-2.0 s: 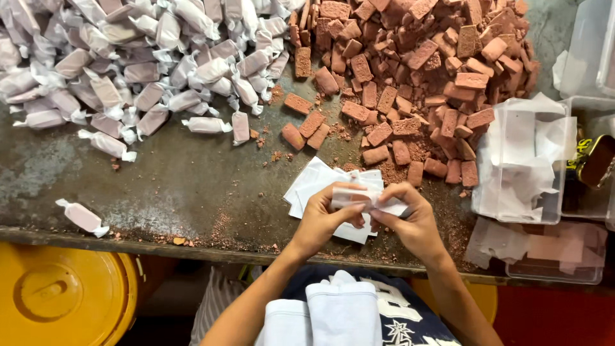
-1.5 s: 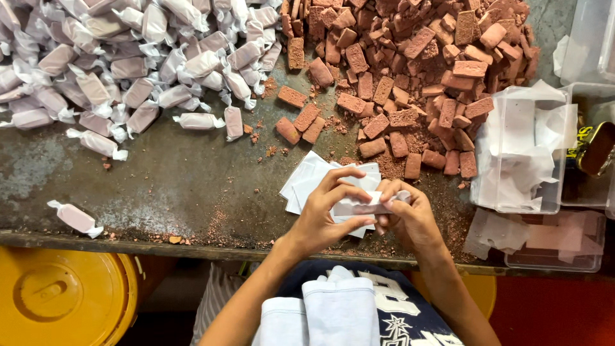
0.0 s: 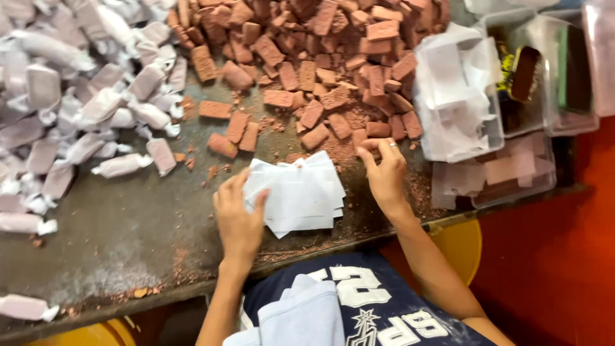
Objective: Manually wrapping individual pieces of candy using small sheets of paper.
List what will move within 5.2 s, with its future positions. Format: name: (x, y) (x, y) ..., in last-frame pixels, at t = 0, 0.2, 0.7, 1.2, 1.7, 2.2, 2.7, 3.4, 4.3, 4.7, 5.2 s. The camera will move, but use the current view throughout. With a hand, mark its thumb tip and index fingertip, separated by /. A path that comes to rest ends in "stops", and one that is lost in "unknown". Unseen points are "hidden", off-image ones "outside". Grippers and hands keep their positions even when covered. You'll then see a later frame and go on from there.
brown candy bar: (360, 140) (360, 144) (325, 183) (310, 191) (310, 190) (324, 187) (311, 192) (317, 202) hidden hidden hidden
white wrapping paper sheet: (300, 194) (299, 191) (296, 179) (311, 178) (310, 178) (323, 182) (321, 186) (322, 201) hidden hidden hidden
brown candy bar: (314, 136) (314, 136) (314, 136) (314, 136) (314, 136) (314, 136) (314, 136) (314, 136) (314, 136) (324, 138) (322, 187)
white wrapping paper sheet: hidden hidden hidden hidden hidden hidden hidden hidden (291, 203) (295, 196) (295, 181)
left hand: (268, 190)/(246, 171) (269, 187)/(263, 195) (295, 191)/(288, 178) (302, 195)/(299, 182) (303, 199)/(298, 175) (281, 213)/(268, 182) (317, 195)/(307, 196) (310, 207)/(307, 197) (253, 187)/(237, 163) (268, 190)/(267, 190) (296, 182)/(283, 181)
right hand: (358, 149)/(365, 145) (357, 156)/(362, 144) (325, 191)/(323, 169) (316, 197)/(321, 183) (326, 192)/(326, 184) (338, 182)/(337, 175) (322, 193)/(334, 191) (334, 208)/(342, 197) (329, 148)/(325, 146) (323, 142)/(333, 129) (325, 189)/(327, 179)

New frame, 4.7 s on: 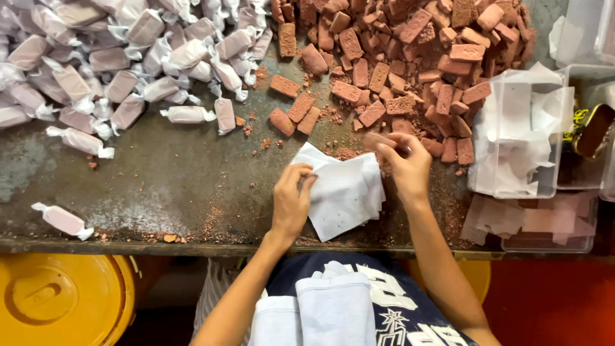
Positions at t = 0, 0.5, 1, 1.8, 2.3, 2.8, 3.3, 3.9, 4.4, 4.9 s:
brown candy bar: (379, 141) (365, 187) (371, 183) (384, 186) (393, 177) (392, 190) (400, 194) (385, 193) (377, 197) (378, 199)
white wrapping paper sheet: (341, 187) (349, 173) (349, 178) (359, 180) (374, 174) (384, 184) (388, 203) (384, 186) (377, 185) (380, 197)
left hand: (315, 175)/(313, 176) (348, 174)/(334, 170) (326, 164)/(310, 191) (343, 184)/(330, 157) (340, 185)/(316, 166) (370, 197)/(346, 145) (363, 182)/(365, 168) (371, 186)/(373, 179) (371, 198)/(367, 161) (368, 196)/(365, 157)
right hand: (378, 145)/(390, 135) (368, 190)/(372, 181) (375, 185)/(377, 178) (390, 188)/(393, 184) (398, 176)/(401, 173) (394, 189)/(398, 185) (407, 193)/(411, 190) (391, 198)/(395, 192) (384, 198)/(402, 160) (408, 192)/(404, 175)

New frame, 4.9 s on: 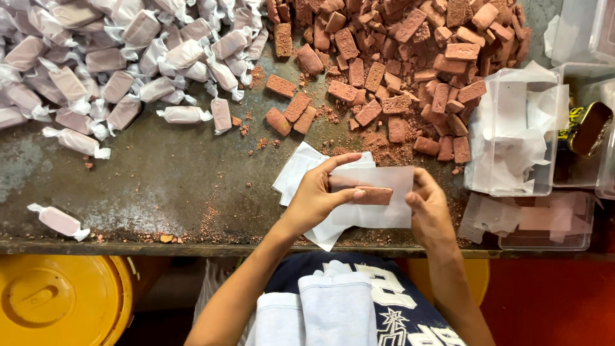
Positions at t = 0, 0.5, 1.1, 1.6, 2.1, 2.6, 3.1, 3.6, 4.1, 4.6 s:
brown candy bar: (373, 196) (373, 191) (374, 196) (369, 191) (350, 180) hidden hidden hidden hidden hidden
white wrapping paper sheet: (375, 195) (383, 186) (378, 196) (369, 191) (350, 180) hidden hidden hidden hidden hidden
brown candy bar: hidden hidden hidden hidden hidden hidden (403, 156) (363, 166) (365, 161) (360, 168)
white wrapping paper sheet: hidden hidden hidden hidden hidden (330, 193) (335, 154) (365, 158) (367, 158) (370, 162)
left hand: (363, 194)/(360, 155) (374, 198)/(370, 193) (369, 203)/(365, 188) (353, 202)/(363, 186) (353, 197)/(342, 194) (301, 188)/(293, 186) (314, 154)/(306, 159) (353, 162)/(336, 130) (356, 158)/(350, 145) (361, 168)/(348, 167)
right hand: (403, 189)/(399, 172) (377, 195)/(378, 187) (372, 206)/(379, 198) (388, 176)/(394, 179) (354, 163)/(368, 159) outside (404, 161)/(412, 154) (372, 171)/(400, 126) (365, 168)/(366, 154) (362, 207)/(372, 132)

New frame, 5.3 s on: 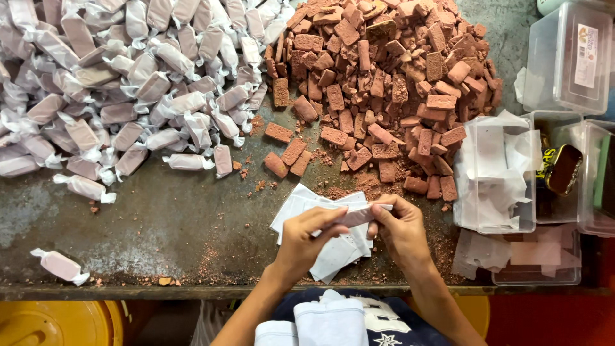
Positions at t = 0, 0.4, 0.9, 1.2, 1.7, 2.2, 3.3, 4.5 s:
brown candy bar: (354, 216) (345, 227) hidden hidden hidden hidden hidden hidden
white wrapping paper sheet: (354, 216) (345, 227) hidden hidden hidden hidden hidden hidden
brown candy bar: (333, 136) (333, 136) (332, 132) (344, 204) (355, 205) (353, 209) (349, 209) (347, 228)
white wrapping paper sheet: hidden hidden (329, 230) (317, 214) (345, 197) (352, 199) (354, 207) (347, 227)
left hand: (347, 229)/(349, 208) (345, 242)/(327, 242) (308, 234)/(299, 231) (310, 212)/(293, 192) (346, 219)/(332, 189) (345, 204)/(341, 200) (349, 211)/(339, 210) (349, 244)/(334, 250)
right hand: (373, 207)/(373, 209) (352, 210)/(369, 207) (339, 137)/(340, 131) (353, 202)/(355, 196) (366, 204)/(368, 196) (344, 218)/(358, 178) (356, 218)/(357, 198) (346, 209)/(355, 207)

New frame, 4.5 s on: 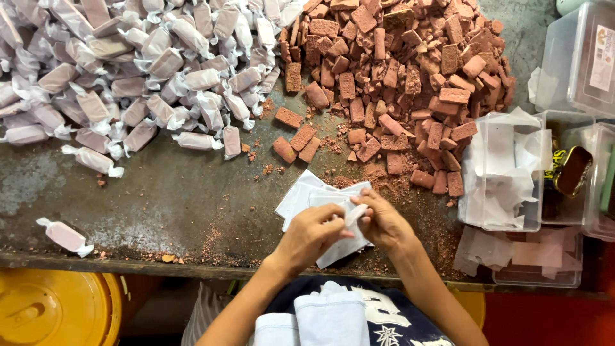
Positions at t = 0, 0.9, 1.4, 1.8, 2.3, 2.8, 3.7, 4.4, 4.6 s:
brown candy bar: (368, 149) (365, 169) (379, 176) (355, 202) (366, 192) (387, 182) (403, 189) (375, 192) (375, 197)
white wrapping paper sheet: hidden (337, 212) (335, 201) (345, 199) (349, 186) (376, 181) (383, 192) (377, 188) (377, 187)
white wrapping paper sheet: hidden hidden hidden hidden (339, 195) (349, 192) (347, 180) (350, 175) (350, 175)
left hand: (356, 230)/(340, 236) (319, 208)/(318, 212) (337, 188)/(324, 192) (350, 197)/(346, 179) (343, 198)/(323, 167) (335, 197)/(311, 167) (363, 184)/(348, 187) (384, 201)/(385, 186) (371, 198)/(373, 186)
right hand: (353, 198)/(362, 196) (366, 174)/(372, 173) (389, 182)/(395, 176) (359, 209)/(363, 201) (372, 198)/(377, 190) (394, 185)/(400, 180) (409, 190)/(413, 183) (382, 198)/(411, 162) (377, 201)/(384, 191)

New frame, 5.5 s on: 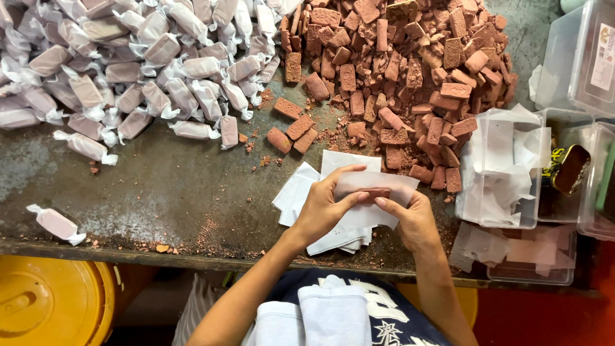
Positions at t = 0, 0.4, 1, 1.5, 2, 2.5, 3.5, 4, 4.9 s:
brown candy bar: (374, 193) (371, 194) (380, 194) (382, 199) (381, 199) (380, 207) hidden hidden hidden
white wrapping paper sheet: (377, 192) (375, 191) (391, 192) (382, 197) (381, 199) (380, 207) hidden hidden hidden
white wrapping paper sheet: (350, 165) (350, 165) (350, 165) (350, 165) (350, 165) (350, 165) (350, 165) (339, 159) (360, 178)
left hand: (366, 195)/(364, 168) (372, 191)/(369, 166) (380, 197)/(369, 194) (379, 200)/(354, 154) (369, 203)/(371, 192) (377, 222)/(359, 221) (336, 202)/(315, 161) (303, 172)/(298, 159) (334, 174)/(316, 138)
right hand: (371, 200)/(375, 186) (375, 199)/(378, 185) (398, 191)/(396, 182) (392, 200)/(390, 195) (395, 201)/(401, 200) (395, 196)/(408, 199) (372, 172)/(383, 160) (368, 159)/(378, 143) (381, 176)/(374, 172)

